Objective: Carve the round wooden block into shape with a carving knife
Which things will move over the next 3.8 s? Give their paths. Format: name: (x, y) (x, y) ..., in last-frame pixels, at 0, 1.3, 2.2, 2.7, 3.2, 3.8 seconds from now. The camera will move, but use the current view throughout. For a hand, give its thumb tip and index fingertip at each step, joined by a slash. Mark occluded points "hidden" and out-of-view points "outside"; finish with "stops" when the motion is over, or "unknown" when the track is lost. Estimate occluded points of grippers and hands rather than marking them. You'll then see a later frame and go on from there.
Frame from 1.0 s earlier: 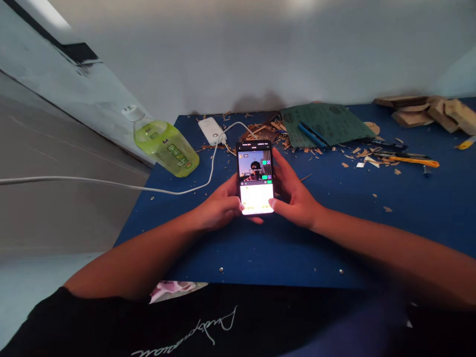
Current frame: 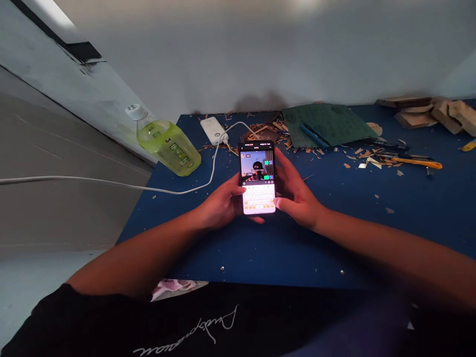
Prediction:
black smartphone: (258, 178) (258, 177) (247, 170) (223, 156) (218, 169) (206, 173)
thin carving knife: hidden hidden (283, 172) (283, 172) (287, 157) (292, 134)
left hand: (249, 194)/(260, 174) (245, 198)/(260, 172) (226, 156)/(259, 162) (211, 143)/(233, 148) (217, 169)/(217, 159) (256, 190)/(254, 164)
right hand: (270, 203)/(274, 148) (271, 197)/(274, 149) (295, 157)/(288, 134) (297, 170)/(294, 167) (295, 163)/(292, 164) (298, 150)/(298, 149)

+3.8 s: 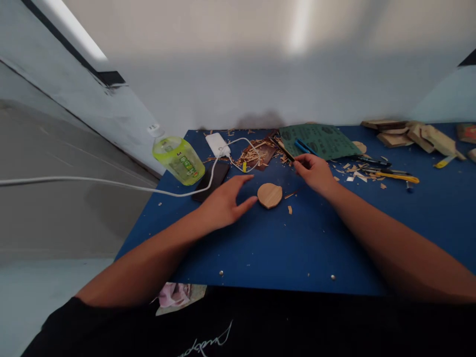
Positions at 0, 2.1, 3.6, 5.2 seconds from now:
black smartphone: (211, 182) (219, 174) (253, 181) (215, 180)
thin carving knife: (286, 152) (284, 149) (273, 173) hidden
left hand: (255, 199)/(253, 176) (217, 166)/(221, 162) (247, 206)/(250, 171) (272, 231)/(287, 202)
right hand: (293, 164)/(293, 163) (287, 167)/(288, 160) (269, 207)/(263, 172) unknown

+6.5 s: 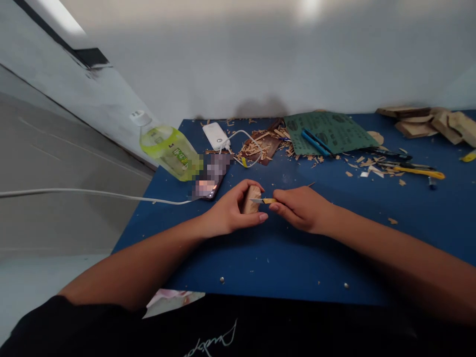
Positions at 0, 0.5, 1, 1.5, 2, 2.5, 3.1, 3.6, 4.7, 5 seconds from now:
thin carving knife: (272, 201) (275, 190) (271, 199) (288, 168) (272, 195) (275, 187) (290, 166) (275, 187) stops
left hand: (269, 218)/(263, 194) (268, 216)/(260, 194) (268, 212)/(257, 188) (265, 206)/(252, 184) (267, 207)/(253, 185) (268, 207)/(256, 187) (266, 210)/(259, 191) (269, 214)/(263, 198) (270, 207)/(255, 186) (269, 205)/(254, 184)
right hand: (270, 208)/(279, 211) (276, 192)/(285, 193) (269, 205)/(278, 205) (285, 174)/(294, 180) (270, 199)/(279, 198) (276, 189)/(284, 193) (286, 172)/(294, 179) (278, 187)/(287, 190) (276, 187)/(284, 191) (274, 191)/(283, 192)

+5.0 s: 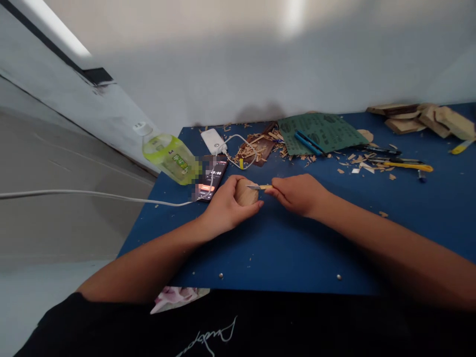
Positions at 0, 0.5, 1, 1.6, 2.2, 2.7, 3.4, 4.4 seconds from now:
thin carving knife: (269, 187) (267, 193) (282, 166) (284, 164) (284, 165) (271, 185) (274, 187) (276, 193)
left hand: (263, 204)/(249, 185) (262, 207)/(250, 187) (261, 209)/(254, 192) (261, 214)/(257, 196) (261, 210)/(259, 195) (265, 205)/(253, 189) (264, 208)/(254, 192) (263, 215)/(253, 194)
right hand: (268, 190)/(277, 191) (265, 199)/(274, 200) (279, 172)/(288, 178) (280, 170)/(289, 177) (279, 172)/(288, 177) (270, 189)/(280, 188) (271, 192)/(282, 193) (274, 198)/(286, 198)

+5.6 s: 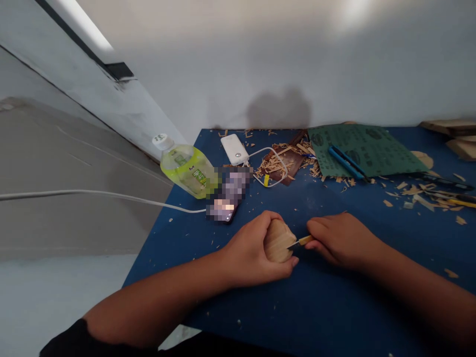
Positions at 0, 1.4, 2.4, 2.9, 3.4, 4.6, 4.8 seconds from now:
round wooden block: (279, 241) (269, 223) (271, 218) (274, 220) (278, 225) stops
thin carving knife: (306, 240) (297, 228) (310, 198) (301, 216) (299, 217) (303, 213) (304, 208)
left hand: (297, 264)/(284, 226) (288, 235)/(272, 210) (279, 215)/(269, 201) (286, 225)/(282, 206) (292, 231)/(286, 212) (290, 230)/(285, 212) (290, 225)/(286, 213)
right hand: (303, 243)/(315, 240) (300, 233)/(309, 235) (311, 206)/(321, 213) (304, 223)/(312, 224) (302, 222)/(310, 224) (307, 215)/(316, 216) (309, 210)/(317, 212)

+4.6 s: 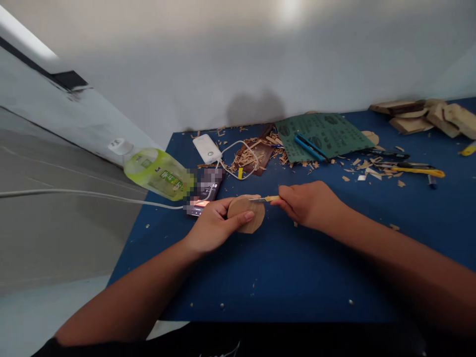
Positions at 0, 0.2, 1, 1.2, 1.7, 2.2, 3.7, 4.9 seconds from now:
round wooden block: (246, 213) (248, 211) (240, 206) (233, 205) (238, 207) (238, 214) (243, 218) (243, 218)
thin carving knife: (273, 199) (274, 194) (281, 182) (292, 170) (300, 166) (309, 159) (298, 155) (291, 171)
left hand: (256, 214)/(256, 200) (256, 210)/(256, 201) (242, 202)/(247, 191) (231, 194)/(241, 190) (236, 196)/(244, 192) (252, 226)/(248, 204) (254, 220)/(258, 208) (256, 223)/(259, 208)
right hand: (275, 200)/(286, 200) (276, 195)/(287, 196) (281, 187)/(290, 191) (291, 178)/(297, 185) (295, 171)/(296, 177) (302, 168)/(298, 180) (297, 165)/(295, 159) (295, 176)/(287, 169)

